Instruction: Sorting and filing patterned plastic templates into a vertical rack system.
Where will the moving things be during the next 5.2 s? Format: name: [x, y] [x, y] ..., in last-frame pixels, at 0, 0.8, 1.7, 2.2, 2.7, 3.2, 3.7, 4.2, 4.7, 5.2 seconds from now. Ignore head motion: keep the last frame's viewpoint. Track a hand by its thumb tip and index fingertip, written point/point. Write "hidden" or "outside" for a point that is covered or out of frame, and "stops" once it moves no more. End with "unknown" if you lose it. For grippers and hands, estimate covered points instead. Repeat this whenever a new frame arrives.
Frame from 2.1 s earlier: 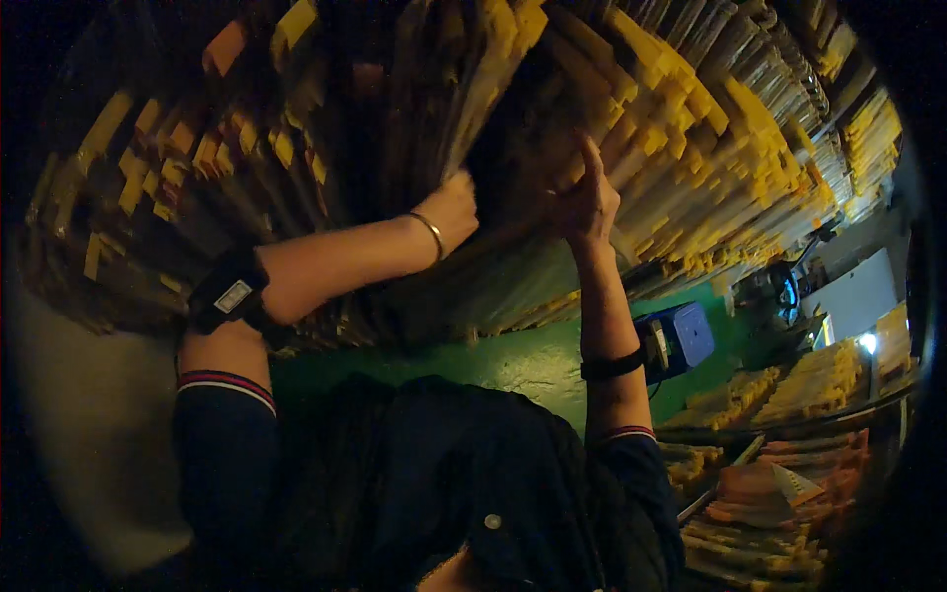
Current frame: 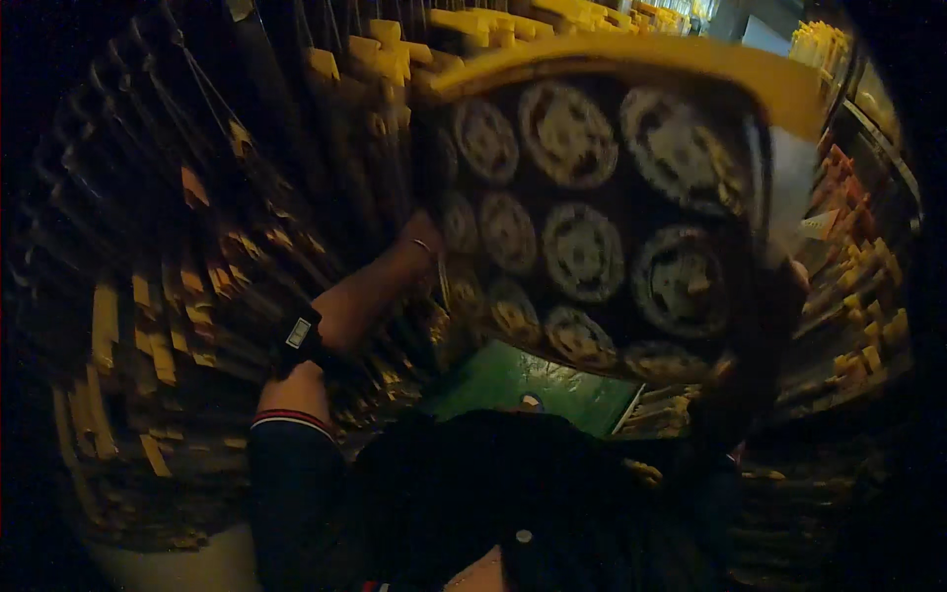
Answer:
yellow-edged template with round patterns: [607, 222] [416, 185] [438, 176] hidden hidden hidden hidden hidden hidden hidden
left hand: [446, 244]/[449, 229] [434, 250]/[438, 234] [440, 262]/[440, 250] [542, 302]/[527, 288] [645, 224]/[634, 222] [682, 185]/[677, 186] [664, 167]/[652, 170] [701, 135]/[694, 137] [717, 122]/[716, 126] [734, 122]/[733, 125]
right hand: [596, 316]/[599, 291] [425, 226]/[428, 209] [427, 217]/[434, 216] [562, 246]/[561, 233] [659, 248]/[660, 247] [680, 204]/[680, 202] [663, 174]/[657, 171] [688, 157]/[685, 157] [712, 162]/[713, 165] [715, 179]/[716, 186]

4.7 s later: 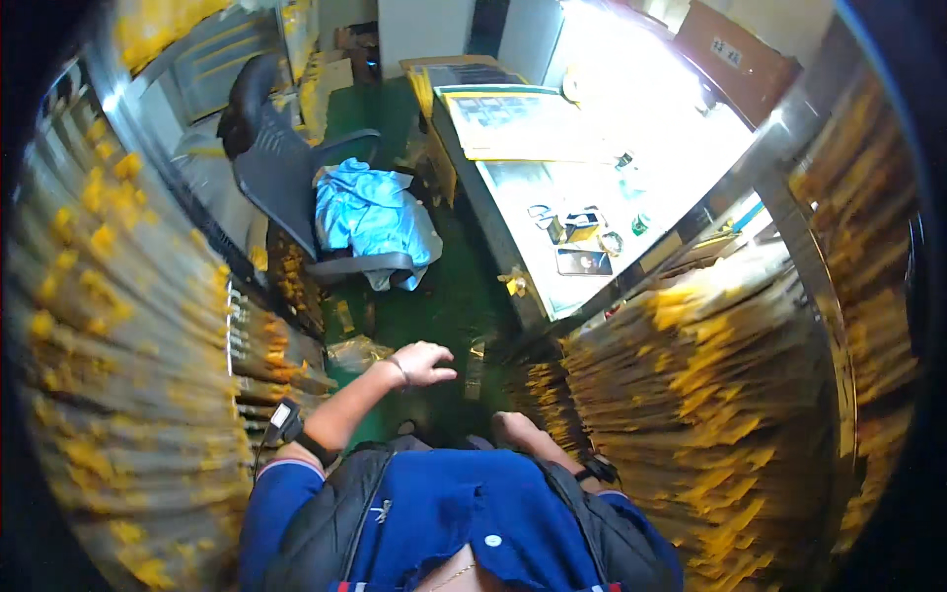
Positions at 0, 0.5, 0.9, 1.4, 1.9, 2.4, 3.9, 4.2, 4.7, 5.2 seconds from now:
orange-edged template labelled 24113: [511, 121] [511, 121] [505, 114] [509, 117] [521, 93] [485, 146] hidden hidden hidden hidden
left hand: [456, 377]/[451, 360] [471, 214]/[469, 214] [481, 147]/[481, 142] [484, 150]/[486, 146] [482, 87]/[496, 90] [510, 164]/[519, 166] outside unknown
right hand: [492, 430]/[492, 416] [516, 441]/[523, 441] [497, 437]/[503, 443] [484, 429]/[492, 433] [447, 458]/[457, 466] [474, 292]/[500, 291] unknown

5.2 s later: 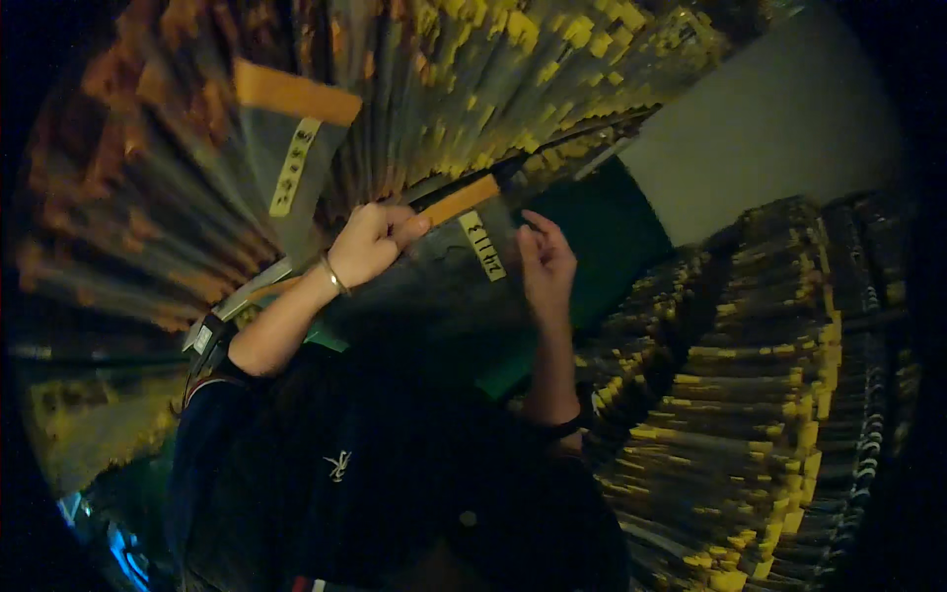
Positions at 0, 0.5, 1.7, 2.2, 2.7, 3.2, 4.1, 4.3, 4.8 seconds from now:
orange-edged template labelled 24113: [436, 274] [482, 214] [463, 162] [467, 186] [467, 172] [457, 167] [415, 182] [415, 176] [412, 173]
left hand: [426, 224]/[407, 238] [487, 190]/[470, 196] [426, 95]/[450, 59] [427, 90]/[422, 71] [414, 82]/[410, 52] [387, 100]/[397, 77] [363, 97]/[359, 74] [364, 91]/[351, 73] [347, 103]/[366, 70]
right hand: [521, 229]/[524, 214] [495, 103]/[504, 114] [462, 30]/[468, 21] [465, 34]/[466, 28] [459, 36]/[482, 22] [483, 28]/[495, 22] [395, 49]/[405, 35] [407, 47]/[417, 37] [426, 45]/[439, 41]

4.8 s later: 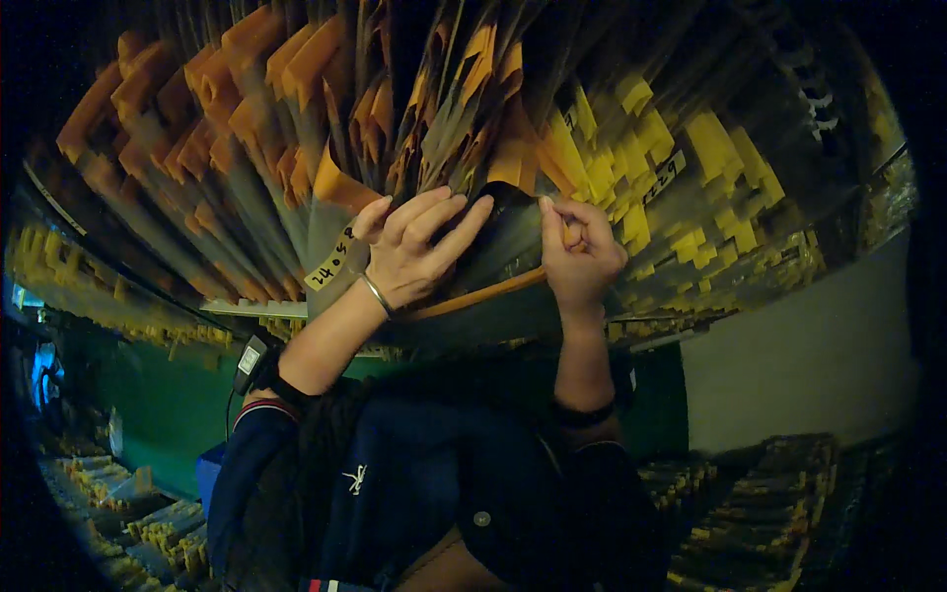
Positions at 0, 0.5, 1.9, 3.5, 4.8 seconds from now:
orange-edged template labelled 24113: [481, 318] [470, 337] [467, 328] [470, 335] [486, 334]
left hand: [457, 229]/[485, 211] [451, 226]/[447, 218] [490, 251]/[456, 183] [449, 227]/[450, 225] [465, 165]/[489, 121]
right hand: [548, 205]/[559, 208] [491, 228]/[498, 212] [518, 212]/[566, 168] [518, 222]/[543, 195] [519, 228]/[513, 219]

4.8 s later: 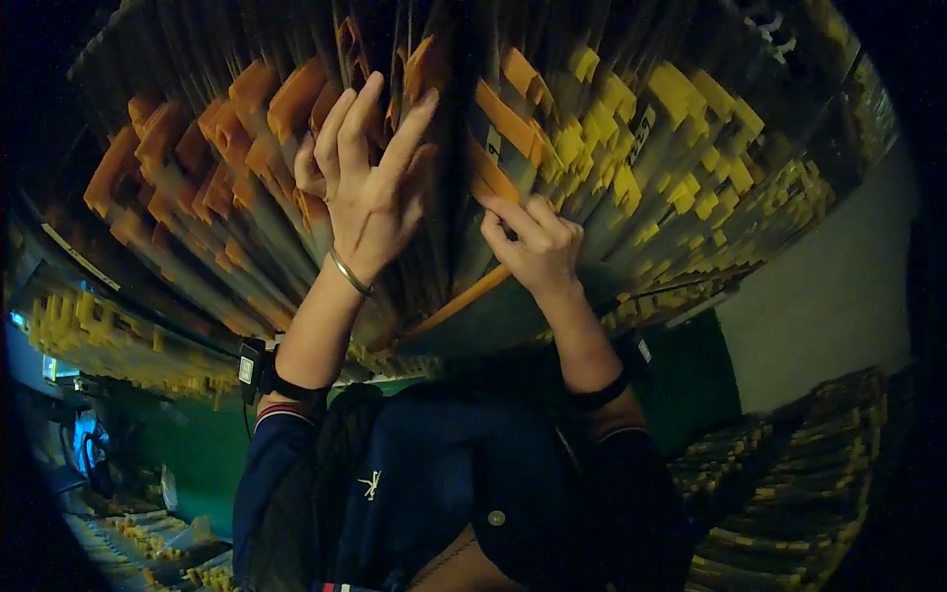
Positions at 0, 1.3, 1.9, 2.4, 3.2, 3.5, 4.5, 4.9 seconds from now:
orange-edged template labelled 24113: [485, 320] [474, 318] [481, 323] [477, 323] [462, 321] [466, 330] [577, 460] [554, 450]
left hand: [425, 153]/[432, 105] [466, 175]/[471, 174] [446, 181]/[437, 161] [446, 175]/[449, 161] [445, 304]/[445, 283] [461, 313]/[456, 289] [436, 297]/[442, 276] [450, 281]/[461, 264]
right hand: [502, 209]/[492, 200] [495, 213]/[491, 197] [509, 207]/[503, 184] [500, 207]/[499, 186] [501, 197]/[510, 183] [490, 205]/[498, 186] [702, 542]/[708, 517] [667, 575]/[684, 555]

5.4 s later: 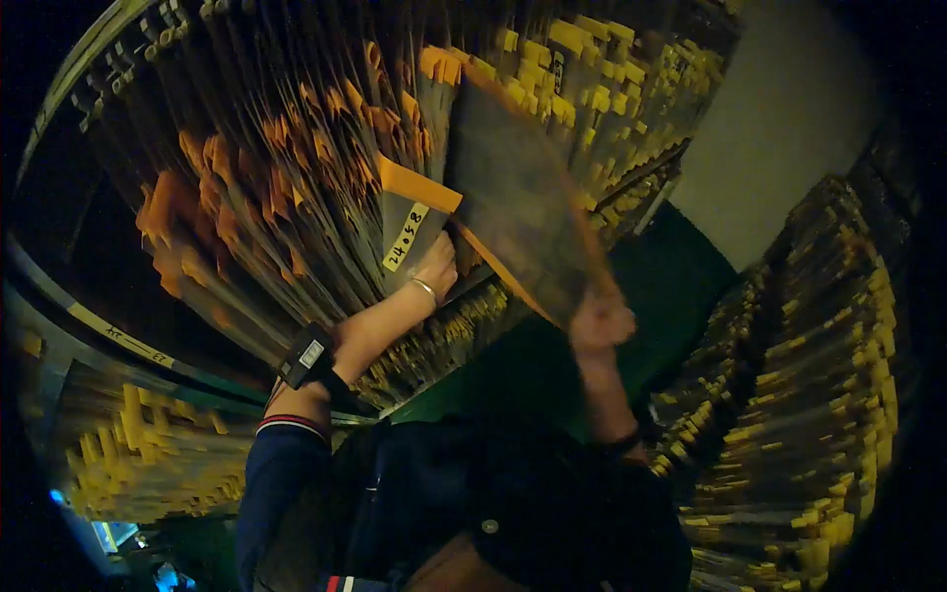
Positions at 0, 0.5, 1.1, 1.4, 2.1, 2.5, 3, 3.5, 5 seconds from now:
orange-edged template labelled 24113: [518, 200] [456, 196] hidden hidden hidden hidden hidden hidden hidden
left hand: [441, 274]/[440, 260] [436, 275]/[442, 258] [467, 314]/[466, 291] [427, 370]/[415, 351] [353, 534]/[351, 543] [302, 548]/[303, 554] [186, 542]/[187, 544] [143, 525]/[144, 524] [99, 496]/[99, 492]
right hand: [588, 284]/[600, 261] [455, 236]/[458, 229] [454, 232]/[455, 223] [377, 299]/[371, 295] [305, 466]/[304, 478] [280, 534]/[284, 540] [200, 523]/[202, 525] [197, 494]/[195, 493] [189, 517]/[190, 512]

